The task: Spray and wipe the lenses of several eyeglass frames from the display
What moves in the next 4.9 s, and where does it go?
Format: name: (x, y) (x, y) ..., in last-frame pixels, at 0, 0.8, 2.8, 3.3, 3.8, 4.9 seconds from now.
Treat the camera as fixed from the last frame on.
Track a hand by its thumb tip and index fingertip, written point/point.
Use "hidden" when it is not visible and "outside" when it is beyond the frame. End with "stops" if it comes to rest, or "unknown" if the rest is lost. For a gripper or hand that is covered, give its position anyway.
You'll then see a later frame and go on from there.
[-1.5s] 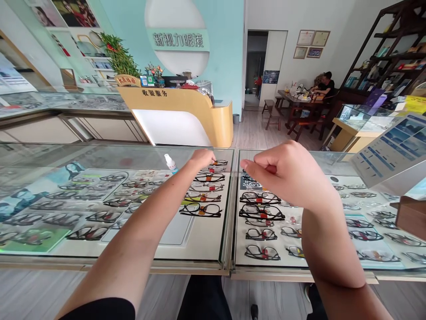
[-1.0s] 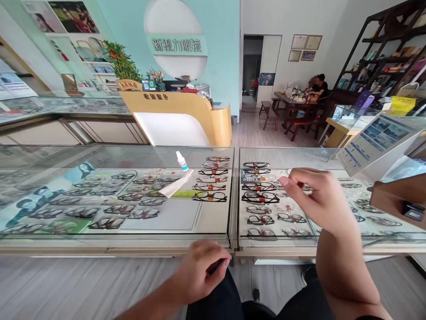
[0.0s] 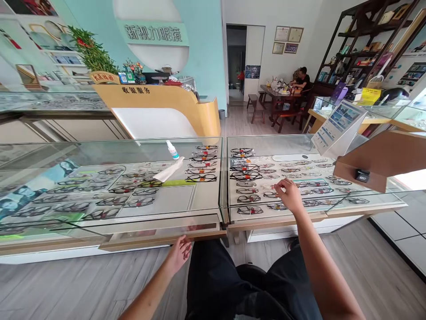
white drawer with wooden front: (163, 238) (171, 253) stops
hinged glass display case door: (110, 227) (103, 238) (127, 256) stops
two pairs of dark round eyeglasses: (246, 173) (246, 173) (204, 238) (203, 215) (208, 204) (209, 197)
left hand: (186, 236)/(186, 240) (182, 239)/(172, 249) unknown
right hand: (275, 185)/(278, 190) (275, 185)/(277, 190) (212, 240)/(216, 242) (207, 223)/(202, 220) (208, 211)/(206, 207) (208, 202)/(210, 195)

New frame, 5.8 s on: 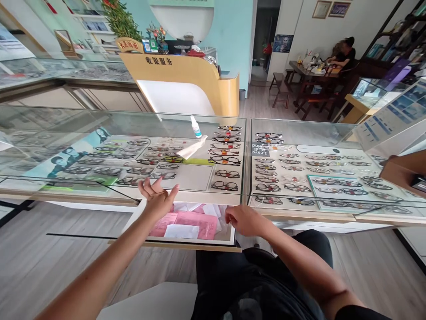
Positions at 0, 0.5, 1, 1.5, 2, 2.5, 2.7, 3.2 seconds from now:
two pairs of eyeglasses with orange tags: (269, 140) (269, 140) (271, 140) (269, 141) (268, 140) (272, 133) (266, 172) (234, 216)
right hand: (233, 220)/(226, 224) (317, 169)/(326, 164) (315, 166)/(330, 161) unknown

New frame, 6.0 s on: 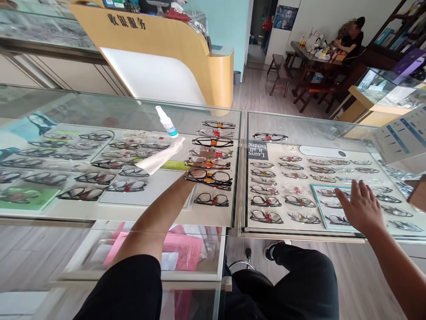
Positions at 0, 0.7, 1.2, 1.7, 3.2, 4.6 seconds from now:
right hand: (337, 187)/(355, 180) (337, 187)/(355, 180) (337, 186)/(353, 179) (335, 185)/(352, 178) (334, 185)/(351, 178) (330, 183)/(346, 176)

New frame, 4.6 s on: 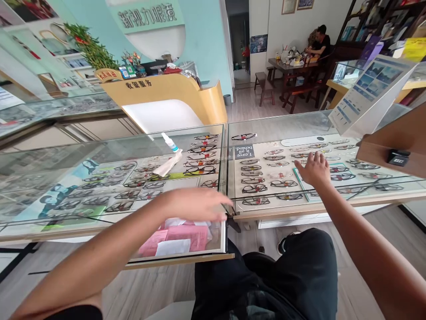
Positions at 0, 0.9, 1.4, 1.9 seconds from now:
dark eyeglasses with red tag: (244, 137) (246, 134) (223, 168) (199, 204)
left hand: (222, 218)/(229, 208) (253, 138)/(244, 142) unknown

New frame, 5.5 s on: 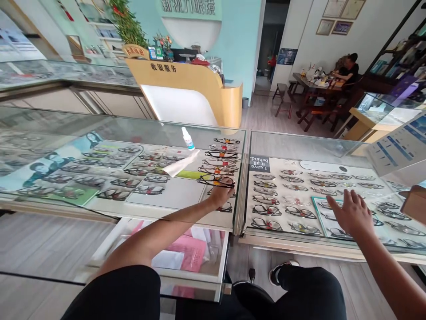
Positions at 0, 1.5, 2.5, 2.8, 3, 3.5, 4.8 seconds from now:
two pairs of eyeglasses, black and thin-rimmed: (217, 176) (220, 178) (174, 240) (180, 202) (180, 199) (182, 195) (184, 199)
left hand: (234, 186)/(235, 184) (120, 171)/(102, 170) stops
right hand: (329, 194)/(345, 189) (222, 180)/(223, 182) (182, 243)/(183, 246) (185, 206)/(186, 208) (184, 201)/(185, 202) (186, 197)/(188, 198) (187, 193)/(187, 192)

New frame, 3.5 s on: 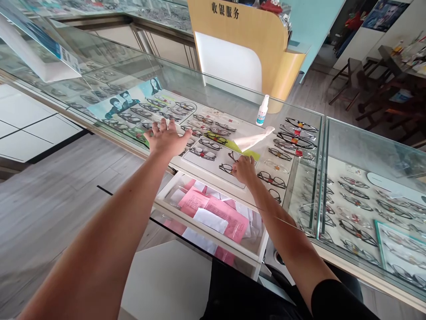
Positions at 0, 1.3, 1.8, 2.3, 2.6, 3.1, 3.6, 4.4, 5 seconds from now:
beige cleaning cloth: (253, 140) (253, 140) (253, 140) (253, 140) (253, 140) (231, 137) (215, 134) stops
left hand: (190, 129)/(171, 121) (189, 129)/(171, 120) (189, 129)/(171, 120) (189, 127)/(170, 120) (189, 127)/(170, 119) (191, 128)/(172, 119) (191, 129)/(172, 118) (197, 131)/(192, 112) (196, 129)/(189, 120)
right hand: (234, 169)/(233, 170) (236, 166)/(234, 164) (237, 165)/(235, 161) (222, 225)/(220, 221) (255, 242)/(243, 233) (242, 141)/(238, 135) (282, 146)/(279, 153) (281, 191)/(262, 183) (229, 185)/(234, 170)

